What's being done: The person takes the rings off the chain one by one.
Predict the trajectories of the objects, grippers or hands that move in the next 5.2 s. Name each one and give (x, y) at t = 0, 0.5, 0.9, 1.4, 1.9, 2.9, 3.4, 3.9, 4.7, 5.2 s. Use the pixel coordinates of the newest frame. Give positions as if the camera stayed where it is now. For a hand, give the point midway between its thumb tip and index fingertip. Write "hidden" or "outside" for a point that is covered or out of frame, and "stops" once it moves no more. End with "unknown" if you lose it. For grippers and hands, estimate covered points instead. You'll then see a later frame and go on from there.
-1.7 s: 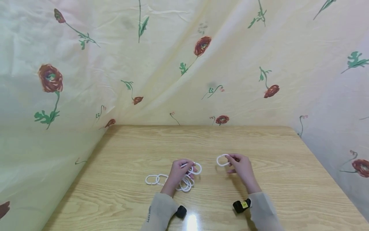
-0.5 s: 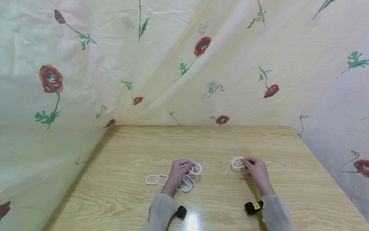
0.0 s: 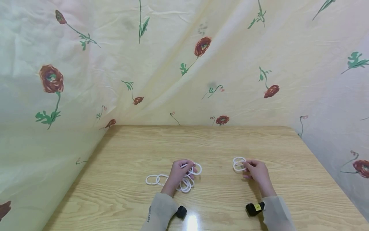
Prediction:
white plastic ring: (195, 169) (196, 169) (196, 169) (195, 169) (195, 169) (195, 167) (197, 167) (197, 167) (200, 169) (203, 167)
left hand: (201, 165) (201, 165) (201, 165) (201, 165) (201, 165) (201, 162) (202, 163) (202, 163) (205, 171) (205, 174)
right hand: (250, 163) (249, 168) (251, 170) (253, 170) (253, 169) (218, 171) (212, 169) (209, 169) (211, 166) (214, 164)

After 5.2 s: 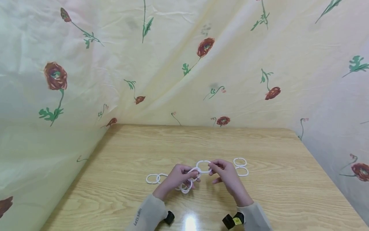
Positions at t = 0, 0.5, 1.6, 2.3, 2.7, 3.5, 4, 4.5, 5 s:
white plastic ring: (204, 167) (205, 167) (205, 169) (202, 173) (200, 175) stops
left hand: (206, 174) (199, 179) (197, 179) (197, 174) stops
right hand: (214, 165) (216, 165) (216, 169) (211, 171) (208, 172) (208, 174) stops

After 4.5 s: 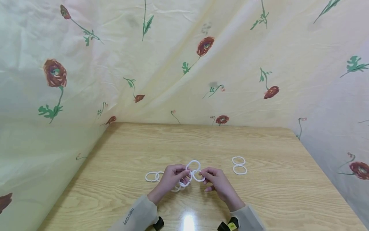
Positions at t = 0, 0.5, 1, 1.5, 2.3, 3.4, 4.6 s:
right hand: (206, 173) (205, 174) (205, 173) (205, 173) (205, 174) (206, 175) (216, 172)

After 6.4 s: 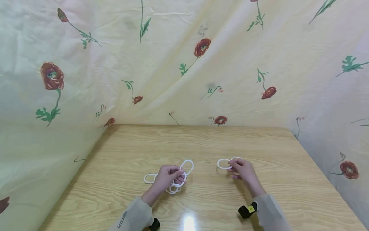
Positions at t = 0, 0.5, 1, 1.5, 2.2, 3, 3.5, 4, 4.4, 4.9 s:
white plastic ring: (187, 167) (186, 168) (186, 169) (186, 168) (186, 168) (187, 167) (188, 167) (190, 168) (192, 171) (192, 173)
right hand: (234, 163) (235, 161) (234, 161) (235, 160) (237, 160) (232, 158) (223, 158) (217, 161) (212, 164) (207, 168)

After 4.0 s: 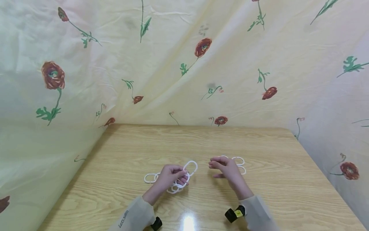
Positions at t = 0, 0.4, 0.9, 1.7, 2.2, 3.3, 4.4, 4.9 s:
white plastic ring: (190, 168) (192, 170) (192, 173) (195, 175) (195, 173) (195, 167) (200, 163) (197, 166)
right hand: (217, 161) (212, 164) (207, 168) (205, 169) (205, 170) (207, 166) (211, 166) (208, 170)

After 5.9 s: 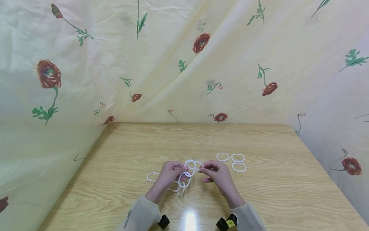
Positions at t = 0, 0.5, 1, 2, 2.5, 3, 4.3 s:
white plastic ring: (196, 166) (197, 165) (199, 162) (210, 160) (214, 161) (218, 163) (224, 165)
right hand: (207, 169) (207, 168) (211, 166) (223, 162) (226, 161) (230, 163) (235, 165)

